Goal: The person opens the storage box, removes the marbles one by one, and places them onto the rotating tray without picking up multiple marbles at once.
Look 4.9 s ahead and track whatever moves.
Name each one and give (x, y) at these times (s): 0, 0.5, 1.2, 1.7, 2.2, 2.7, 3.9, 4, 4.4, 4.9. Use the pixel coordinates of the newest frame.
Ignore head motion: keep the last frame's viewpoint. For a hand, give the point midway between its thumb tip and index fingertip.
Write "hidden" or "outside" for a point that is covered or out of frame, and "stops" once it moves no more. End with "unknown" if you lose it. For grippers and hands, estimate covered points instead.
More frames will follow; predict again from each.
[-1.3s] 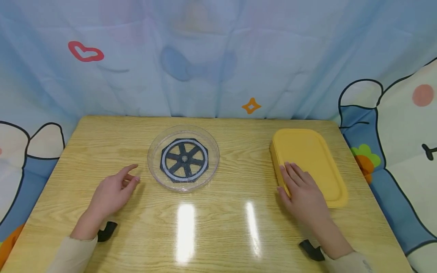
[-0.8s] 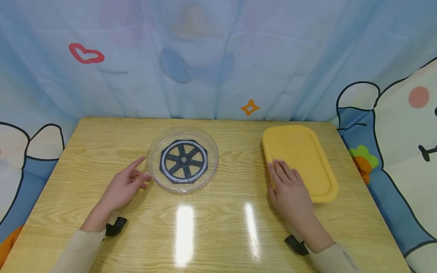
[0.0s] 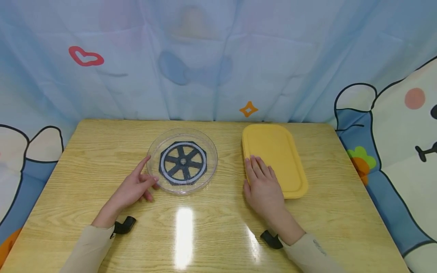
yellow storage box: (273, 166) (264, 164) stops
yellow box lid: (274, 161) (266, 159) (270, 154) (286, 140) (312, 148) (319, 156) (310, 165) stops
right hand: (257, 168) (247, 166) (259, 157) (301, 141) (350, 143) (356, 154) (347, 165) (345, 162) (316, 145) (275, 137)

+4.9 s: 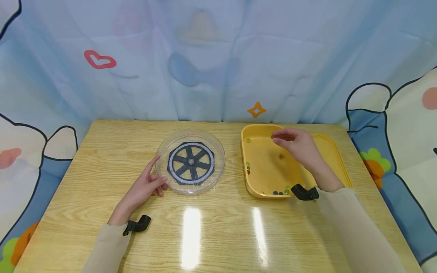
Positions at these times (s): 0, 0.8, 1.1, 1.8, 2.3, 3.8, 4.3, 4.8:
greenish glass marble: (247, 164) (247, 164) (248, 164) (248, 164) (248, 161) (208, 153) (197, 153) (184, 149)
right hand: (283, 137) (258, 160) (259, 162) (258, 162) (259, 159) (220, 152) (209, 153) (198, 150)

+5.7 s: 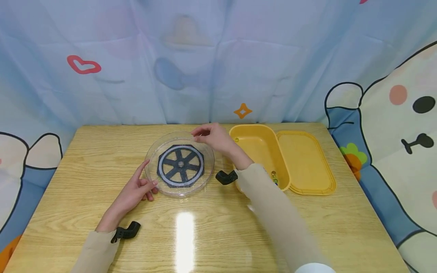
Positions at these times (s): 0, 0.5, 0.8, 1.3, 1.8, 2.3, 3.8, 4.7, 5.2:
light green glass marble: (236, 140) (236, 140) (236, 140) (236, 140) (236, 141) (236, 142) (229, 131) (181, 158) (178, 163)
right hand: (205, 137) (237, 126) (246, 131) (246, 140) (247, 142) (246, 141) (239, 131) (195, 158) (191, 162)

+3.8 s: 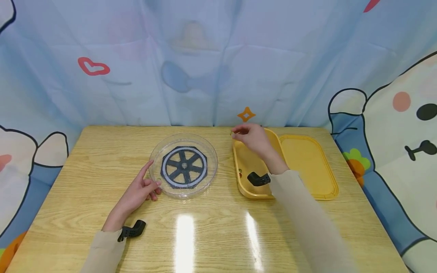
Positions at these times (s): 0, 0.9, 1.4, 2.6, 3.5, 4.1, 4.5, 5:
light green glass marble: (233, 133) (185, 159) (181, 164) (184, 191) stops
right hand: (243, 134) (198, 159) (194, 163) (247, 144) (252, 169) (251, 172) (251, 171) (252, 166)

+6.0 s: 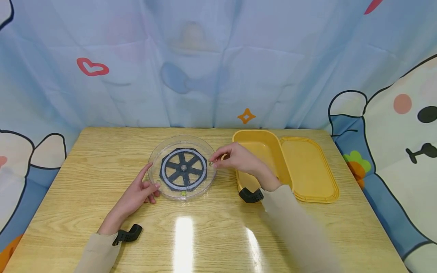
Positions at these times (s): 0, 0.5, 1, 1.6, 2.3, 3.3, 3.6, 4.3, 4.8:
greenish glass marble: (211, 163) (194, 167) (193, 167) (201, 186) stops
right hand: (224, 163) (207, 166) (207, 166) (229, 151) (256, 158) (253, 175) (255, 173) (254, 169) (263, 191)

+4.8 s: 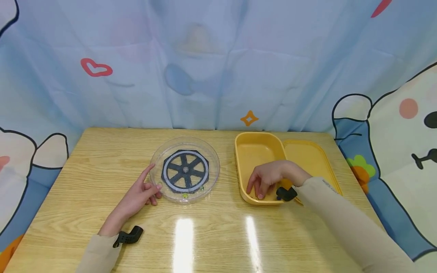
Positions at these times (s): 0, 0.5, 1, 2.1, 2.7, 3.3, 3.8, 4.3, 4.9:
clear whitish marble: (257, 198) (256, 199) (257, 200) (246, 172) (212, 156) (205, 160) (204, 163) stops
right hand: (265, 194) (268, 199) (270, 200) (256, 170) (225, 156) (217, 158) (216, 161) stops

